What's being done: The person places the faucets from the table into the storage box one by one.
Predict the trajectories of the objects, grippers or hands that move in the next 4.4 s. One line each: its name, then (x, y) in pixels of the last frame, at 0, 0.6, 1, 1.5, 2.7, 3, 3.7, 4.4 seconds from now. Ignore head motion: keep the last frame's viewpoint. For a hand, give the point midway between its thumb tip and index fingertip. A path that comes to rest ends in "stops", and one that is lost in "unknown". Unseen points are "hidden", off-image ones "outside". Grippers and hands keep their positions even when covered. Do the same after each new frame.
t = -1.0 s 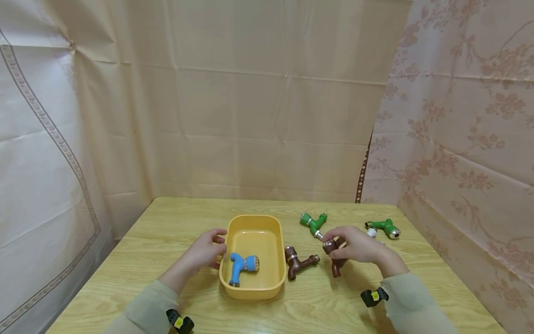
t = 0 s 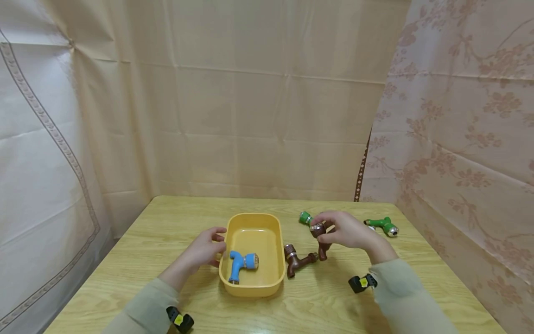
brown faucet: (322, 238) (310, 233) (298, 232) (282, 235) (255, 255) (252, 258) (260, 275) (260, 275)
right hand: (314, 232) (301, 229) (289, 228) (273, 233) (245, 252) (242, 257) (239, 257) (249, 246)

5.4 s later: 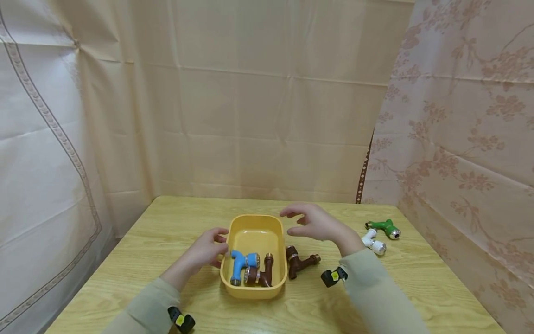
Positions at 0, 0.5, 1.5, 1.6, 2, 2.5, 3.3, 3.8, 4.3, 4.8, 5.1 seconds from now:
right hand: (284, 223) (294, 227) (302, 240) (303, 241) (304, 247) (305, 256) (305, 264) (306, 265) (306, 265) (307, 263) (307, 259)

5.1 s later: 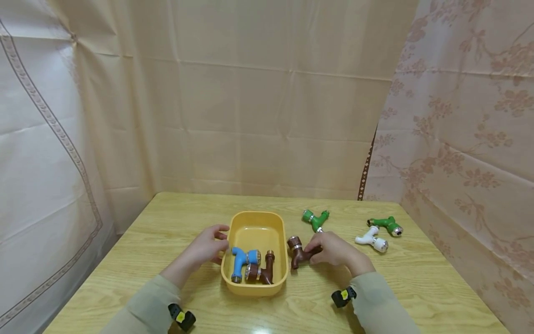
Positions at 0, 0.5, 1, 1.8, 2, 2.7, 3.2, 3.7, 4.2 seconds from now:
brown faucet: (301, 253) (306, 244) (310, 236) (299, 230) (294, 226) (282, 217) (273, 215) (265, 217) (258, 221)
right hand: (308, 257) (312, 247) (315, 241) (304, 235) (300, 231) (287, 223) (279, 221) (271, 222) (266, 225)

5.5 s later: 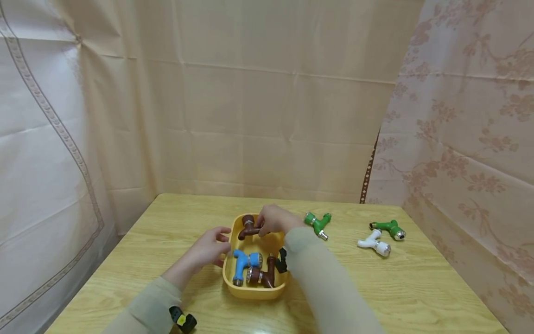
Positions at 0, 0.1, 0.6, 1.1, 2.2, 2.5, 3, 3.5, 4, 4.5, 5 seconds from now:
right hand: (259, 234) (259, 234) (258, 235) (258, 230) (265, 209) (273, 202) (289, 195) (304, 191) (314, 194) (321, 199) (324, 206)

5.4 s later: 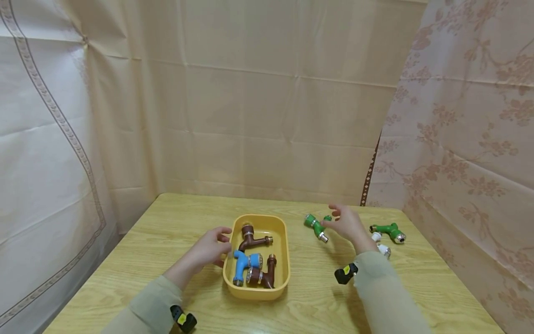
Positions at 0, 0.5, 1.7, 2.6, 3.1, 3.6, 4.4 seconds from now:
green faucet: (318, 226) (318, 226) (318, 225) (316, 224) (317, 223) (319, 219) (321, 207)
right hand: (325, 213) (324, 220) (319, 228) (319, 230) (319, 229) (320, 226) (323, 212)

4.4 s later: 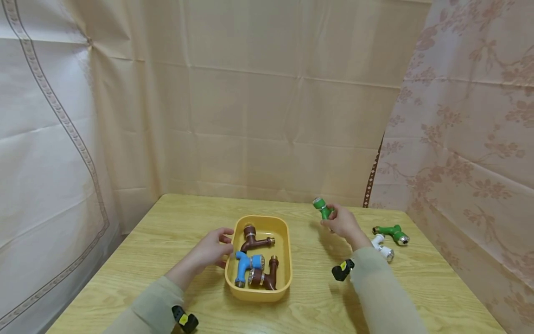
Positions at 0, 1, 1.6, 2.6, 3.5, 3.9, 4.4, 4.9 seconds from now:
green faucet: (324, 210) (316, 197) (310, 196) (290, 206) (269, 219) (262, 226) (259, 229) (254, 239)
right hand: (325, 214) (317, 202) (310, 202) (291, 212) (271, 224) (264, 230) (262, 234) (262, 235)

